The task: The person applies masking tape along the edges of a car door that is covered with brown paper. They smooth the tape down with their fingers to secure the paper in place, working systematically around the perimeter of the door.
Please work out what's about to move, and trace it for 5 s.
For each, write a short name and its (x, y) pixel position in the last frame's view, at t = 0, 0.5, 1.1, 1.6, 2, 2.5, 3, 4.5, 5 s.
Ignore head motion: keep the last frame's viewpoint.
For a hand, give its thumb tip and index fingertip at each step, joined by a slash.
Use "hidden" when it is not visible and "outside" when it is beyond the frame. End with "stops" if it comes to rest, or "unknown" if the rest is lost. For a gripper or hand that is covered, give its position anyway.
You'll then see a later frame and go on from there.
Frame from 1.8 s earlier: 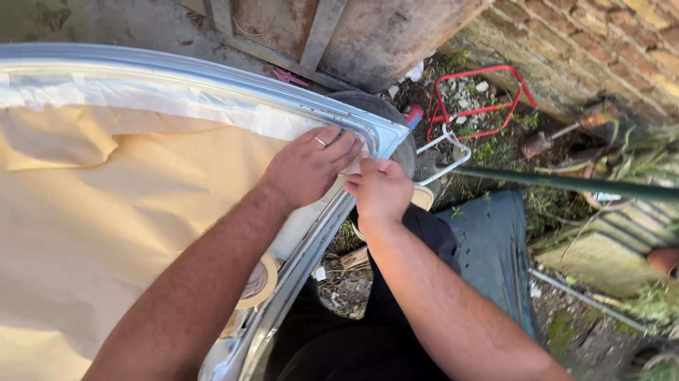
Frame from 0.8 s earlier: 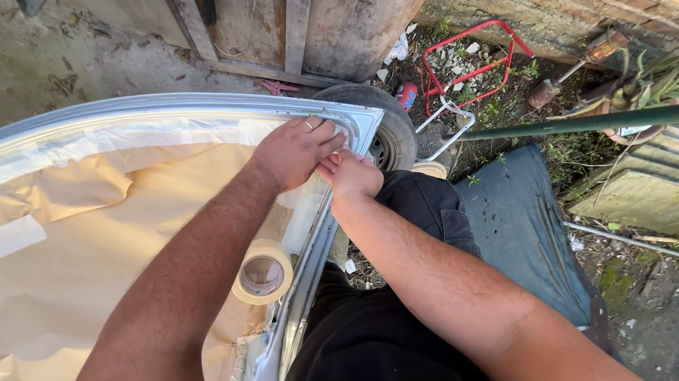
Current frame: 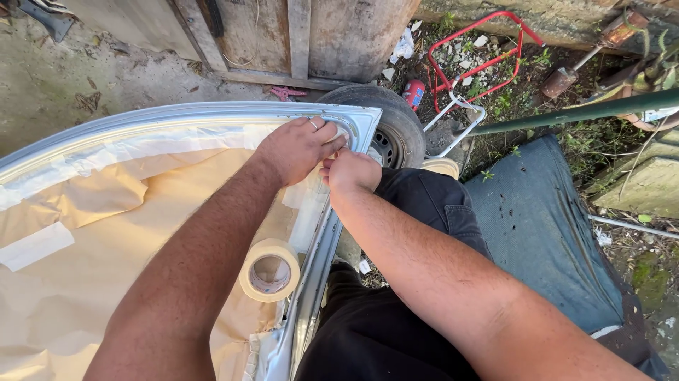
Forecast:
left hand: (320, 154)/(343, 137) (320, 155)/(339, 139) (333, 149)/(341, 138) (335, 140)/(338, 134) (333, 134)/(342, 128) (337, 139)/(338, 131) (340, 142)/(340, 130) (342, 147)/(341, 129) (340, 130)/(341, 130)
right hand: (350, 149)/(343, 154) (346, 157)/(339, 165) (402, 212)/(408, 204) (395, 216)/(404, 206) (397, 215)/(406, 207) (402, 213)/(409, 204) (411, 206)/(415, 199) (412, 199)/(416, 193) (412, 200)/(415, 194)

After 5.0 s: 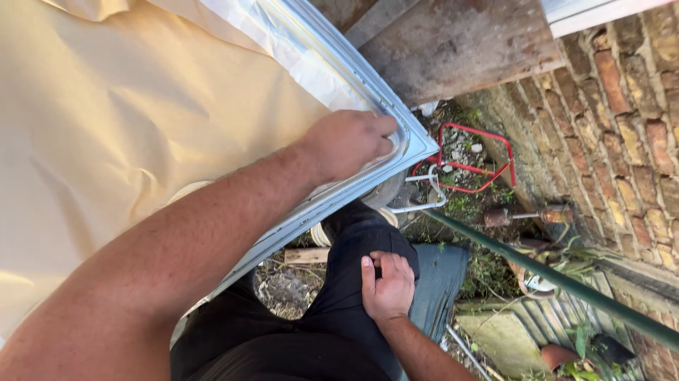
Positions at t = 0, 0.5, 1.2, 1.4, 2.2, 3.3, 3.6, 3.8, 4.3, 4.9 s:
roll of cream masking tape: (193, 195) (193, 195) (193, 195) (213, 214) outside (32, 377) (144, 116) (202, 85) (193, 114) (193, 114)
short strip of masking tape: hidden hidden hidden hidden hidden outside outside (78, 343) (226, 238) (248, 230)
left hand: (373, 153)/(373, 153) (349, 177)/(366, 151) (254, 171)/(265, 141) (211, 277)/(198, 210) outside/(0, 368) outside outside (98, 320)/(1, 363) (202, 246)/(165, 252) (211, 261)/(211, 244)
right hand: (365, 261)/(371, 258) (366, 261)/(372, 258) (364, 241)/(373, 243) (342, 237)/(341, 230) outside outside (174, 166)/(159, 167) (205, 119)/(164, 118) (262, 225)/(254, 202) (289, 214)/(286, 196)

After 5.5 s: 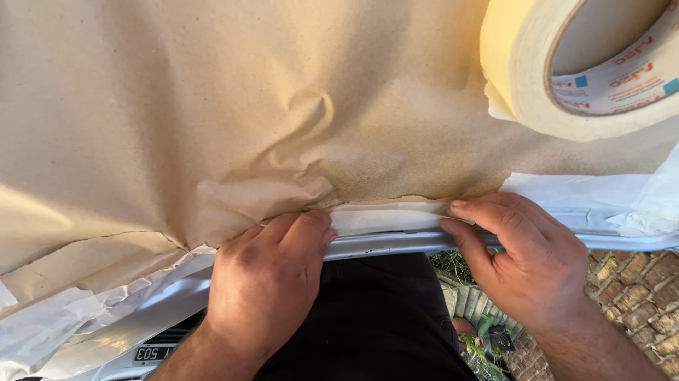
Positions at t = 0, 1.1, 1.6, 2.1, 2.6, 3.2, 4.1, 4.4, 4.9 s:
short strip of masking tape: (385, 219) (375, 222) (376, 224) (389, 230) (386, 236) (391, 313) hidden hidden hidden
left hand: (316, 232)/(320, 221) (314, 237)/(306, 227) (316, 238)/(304, 217) (320, 245)/(303, 229) (322, 259)/(301, 235) outside/(253, 305) unknown
right hand: (446, 223)/(460, 208) (441, 225)/(452, 214) (438, 222)/(449, 213) (450, 227)/(465, 210) (447, 227)/(461, 208) (476, 286)/(489, 246) unknown

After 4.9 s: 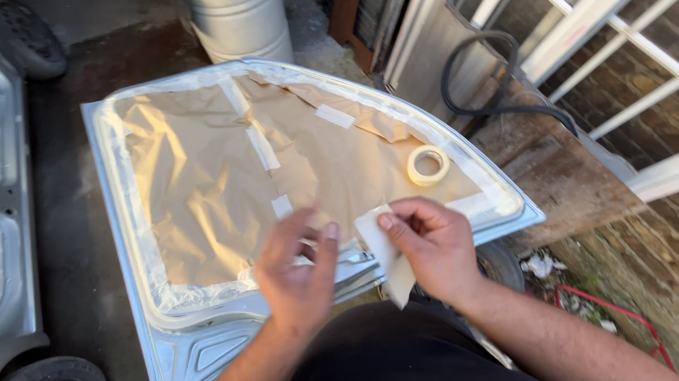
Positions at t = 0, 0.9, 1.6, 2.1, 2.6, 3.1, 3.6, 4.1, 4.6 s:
short strip of masking tape: (388, 254) (438, 205) (429, 209) (429, 207) (422, 212) (423, 210) stops
left hand: (335, 234)/(317, 211) (408, 231)/(398, 228) (418, 241)/(414, 235) (413, 236)/(415, 234) (404, 248)/(403, 243) (408, 244)/(400, 236) (402, 243)/(399, 231) (399, 242)/(395, 234) (400, 236)/(397, 234)
right hand: (383, 226)/(382, 220) (450, 223)/(447, 212) (459, 222)/(454, 209) (458, 222)/(452, 211) (445, 225)/(440, 210) (450, 223)/(447, 205) (444, 225)/(442, 206) (442, 222)/(439, 205) (441, 218)/(441, 204)

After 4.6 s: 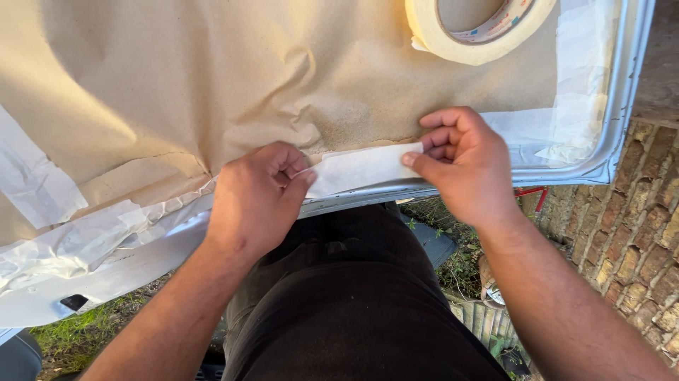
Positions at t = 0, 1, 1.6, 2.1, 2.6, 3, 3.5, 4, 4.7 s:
roll of cream masking tape: (480, 13) (480, 13) (480, 13) (480, 13) (480, 13) (480, 13) outside outside (442, 170)
short strip of masking tape: (364, 168) (347, 175) (336, 169) (316, 213) stops
left hand: (305, 182)/(299, 175) (302, 184)/(294, 173) (291, 180)/(300, 178) (303, 223)/(312, 187) (300, 223)/(289, 201) (279, 251)/(276, 198) (213, 298)/(183, 252) (237, 348)/(214, 323) (267, 177)/(257, 173)
right hand: (411, 159)/(428, 124) (390, 170)/(399, 149) (376, 188)/(380, 175) (348, 227)/(341, 180) (364, 230)/(371, 204) (366, 260)/(348, 207) (420, 54)/(405, 17) outside (421, 151)/(431, 143)

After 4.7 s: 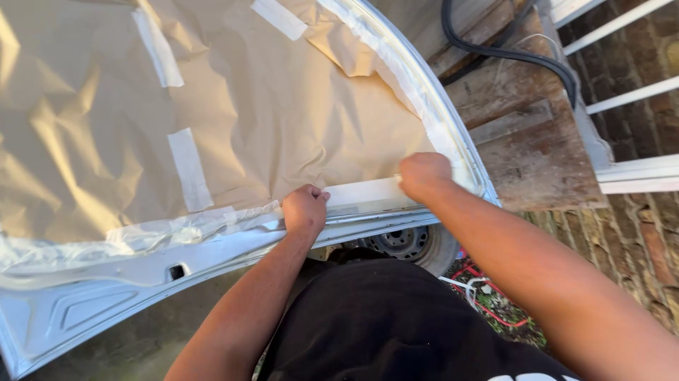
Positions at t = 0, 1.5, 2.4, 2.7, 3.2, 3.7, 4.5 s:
roll of cream masking tape: (414, 180) (423, 173) (498, 240) (476, 228) (372, 218) (204, 248) (119, 309)
left hand: (326, 200)/(320, 200) (399, 231)/(394, 187) (349, 241)/(358, 200) (329, 250)/(324, 200) (362, 233)/(349, 192) (156, 211)/(146, 222) (84, 253)/(108, 209)
right hand: (404, 177)/(411, 178) (400, 191)/(397, 184) (487, 244)/(485, 238) (468, 235)/(463, 226) (379, 250)/(372, 173) (227, 286)/(189, 195) (161, 324)/(137, 250)

